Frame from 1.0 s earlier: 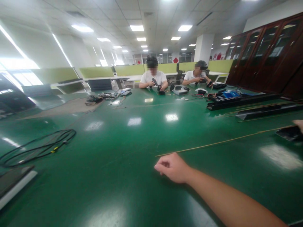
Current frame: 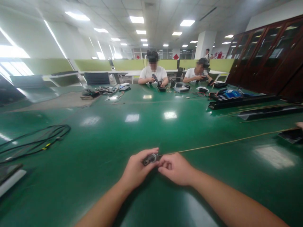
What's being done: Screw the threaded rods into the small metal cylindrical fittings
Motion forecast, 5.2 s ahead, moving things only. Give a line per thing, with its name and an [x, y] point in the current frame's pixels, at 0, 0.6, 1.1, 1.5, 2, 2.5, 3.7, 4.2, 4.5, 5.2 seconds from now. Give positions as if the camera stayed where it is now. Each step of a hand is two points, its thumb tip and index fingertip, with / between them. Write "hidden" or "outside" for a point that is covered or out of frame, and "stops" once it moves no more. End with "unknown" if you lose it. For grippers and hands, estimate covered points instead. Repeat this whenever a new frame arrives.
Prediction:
metal cylindrical fitting with threaded rod: [152, 158] [154, 161] [154, 162] [157, 158] [158, 159] [158, 160] [159, 160] [159, 160] [159, 160] [157, 158]
left hand: [156, 162]/[158, 153] [160, 168]/[160, 157] [159, 164]/[159, 158] [159, 164]/[160, 156] [157, 164]/[157, 157] [159, 164]/[159, 157] [159, 166]/[159, 159] [159, 165]/[158, 158] [158, 165]/[158, 158] [157, 164]/[156, 157]
right hand: [160, 170]/[159, 170] [160, 174]/[162, 176] [160, 175]/[162, 175] [162, 166]/[160, 161] [165, 165]/[161, 154] [165, 164]/[160, 158] [164, 163]/[161, 161] stops

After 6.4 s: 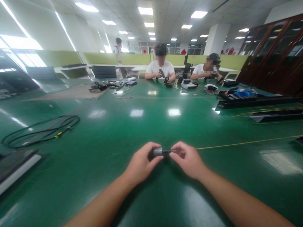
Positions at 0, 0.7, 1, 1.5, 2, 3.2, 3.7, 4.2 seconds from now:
metal cylindrical fitting with threaded rod: [161, 151] [160, 150] [159, 150] [159, 150] [154, 146] hidden hidden hidden
left hand: [161, 156]/[160, 149] [160, 155]/[160, 147] [160, 154]/[160, 146] [160, 154]/[159, 147] [157, 148]/[156, 147] unknown
right hand: [171, 154]/[172, 152] [172, 153]/[172, 152] [172, 152]/[173, 152] [173, 152]/[174, 152] [174, 149]/[174, 151] [167, 155]/[174, 168] [167, 156]/[172, 168] [163, 162]/[170, 170]

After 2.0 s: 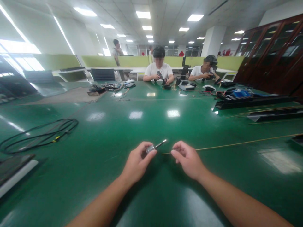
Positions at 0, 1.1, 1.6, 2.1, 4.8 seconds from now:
right hand: [172, 151]/[173, 153] [166, 157]/[172, 170] [166, 158]/[171, 170] [162, 164]/[169, 172] [162, 169]/[163, 172]

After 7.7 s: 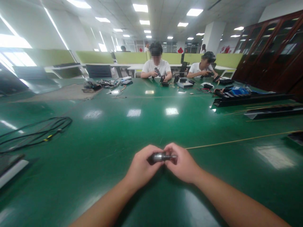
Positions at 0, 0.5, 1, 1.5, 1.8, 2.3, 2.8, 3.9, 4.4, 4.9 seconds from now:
right hand: [168, 162]/[164, 154] [168, 162]/[164, 158] [167, 161]/[165, 158] [166, 162]/[164, 160] [166, 162]/[164, 160] [165, 161]/[164, 160] [166, 161]/[164, 160] [165, 160]/[165, 159] stops

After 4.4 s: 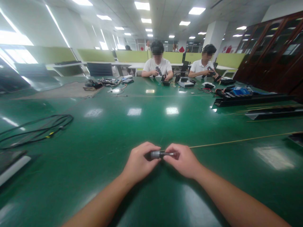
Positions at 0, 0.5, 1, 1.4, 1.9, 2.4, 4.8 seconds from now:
metal cylindrical fitting with threaded rod: [159, 154] [157, 154] [157, 152] [155, 151] [155, 151] [137, 136] hidden
left hand: [159, 157]/[161, 151] [158, 156]/[160, 150] [156, 155]/[159, 149] [155, 154]/[158, 148] [155, 154]/[157, 148] [145, 136]/[141, 133] unknown
right hand: [166, 158]/[165, 157] [166, 157]/[166, 156] [167, 155]/[167, 155] [168, 154]/[168, 154] [168, 153]/[169, 154] [168, 153]/[169, 153] [159, 173]/[161, 168]

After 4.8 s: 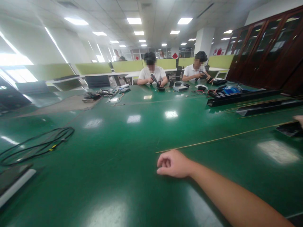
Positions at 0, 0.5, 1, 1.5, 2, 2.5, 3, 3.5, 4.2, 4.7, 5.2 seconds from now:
metal cylindrical fitting with threaded rod: hidden hidden [101, 176] [152, 152] [156, 153] [156, 152] [157, 153] [159, 154] stops
right hand: [158, 174]/[159, 170] [158, 174]/[159, 169] [158, 172]/[159, 169] [166, 158]/[164, 155] [163, 163]/[164, 163] [163, 163]/[164, 164] [166, 160]/[164, 159] [166, 159]/[164, 151] [164, 161]/[163, 158] [163, 159]/[163, 159] [164, 158]/[163, 159]

